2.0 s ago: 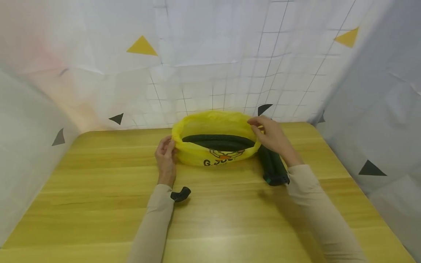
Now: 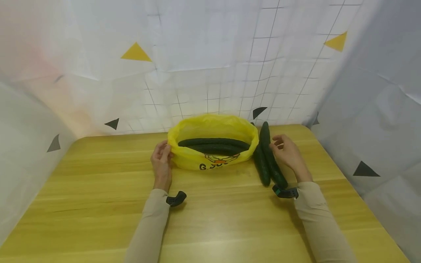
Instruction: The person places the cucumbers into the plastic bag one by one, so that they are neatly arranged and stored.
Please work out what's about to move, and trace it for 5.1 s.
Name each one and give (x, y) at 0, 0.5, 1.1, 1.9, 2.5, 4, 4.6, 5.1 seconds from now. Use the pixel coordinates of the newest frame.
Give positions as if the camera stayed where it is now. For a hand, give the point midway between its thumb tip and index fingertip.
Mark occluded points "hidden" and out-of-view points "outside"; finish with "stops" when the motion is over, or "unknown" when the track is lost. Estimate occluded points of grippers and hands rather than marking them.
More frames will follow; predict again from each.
long dark green cucumber: (269, 156) (269, 156) (269, 156) (270, 156) (270, 156) (273, 145) (278, 129) (282, 115)
right hand: (277, 141) (274, 144) (272, 147) (272, 148) (273, 147) (280, 137) (287, 126) (292, 117)

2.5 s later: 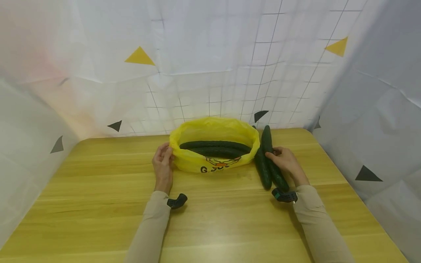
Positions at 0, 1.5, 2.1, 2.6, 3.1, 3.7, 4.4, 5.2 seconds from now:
long dark green cucumber: (271, 159) (274, 148) (281, 132) (288, 118) (296, 109) (297, 107) (295, 105) (281, 111)
right hand: (274, 151) (282, 140) (288, 129) (293, 120) (297, 116) (296, 115) (292, 116) (276, 122)

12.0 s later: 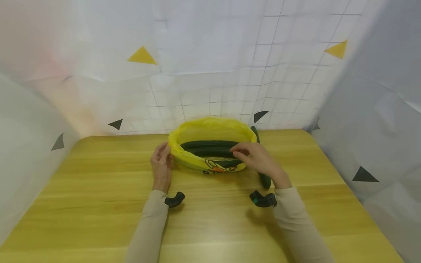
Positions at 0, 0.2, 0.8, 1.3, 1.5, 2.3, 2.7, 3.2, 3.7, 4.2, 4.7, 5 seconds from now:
dark green cucumber with narrow tip: (259, 148) (259, 148) (259, 148) (259, 148) (259, 148) (259, 148) (259, 148) (259, 148) (262, 158) stops
right hand: (236, 153) (243, 149) (265, 136) (269, 136) (269, 137) (268, 143) (266, 147) (265, 149) (263, 151) (263, 153) (265, 152) (267, 151)

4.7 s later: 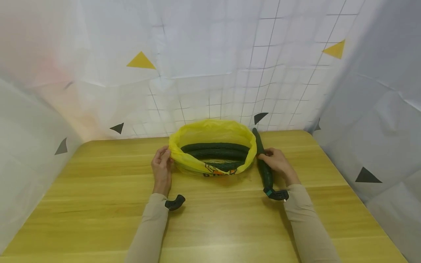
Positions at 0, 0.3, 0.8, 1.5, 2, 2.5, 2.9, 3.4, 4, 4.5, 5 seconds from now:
dark green cucumber with narrow tip: (262, 161) (263, 160) (265, 155) (266, 151) (267, 142) (269, 136) (271, 130) (272, 126) (270, 121) (266, 119) (266, 118)
right hand: (266, 153) (267, 152) (271, 147) (271, 143) (273, 136) (274, 132) (276, 129) (276, 126) (273, 124) (269, 124) (268, 124)

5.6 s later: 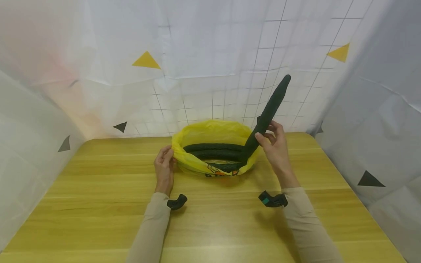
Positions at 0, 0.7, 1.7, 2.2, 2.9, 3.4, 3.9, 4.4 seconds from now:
dark green cucumber with narrow tip: (265, 120) (255, 122) (244, 123) (236, 129) (225, 135) (219, 142) (214, 147) (212, 151)
right hand: (265, 127) (258, 130) (253, 134) (247, 137) (240, 143) (235, 147) (232, 150) (230, 155)

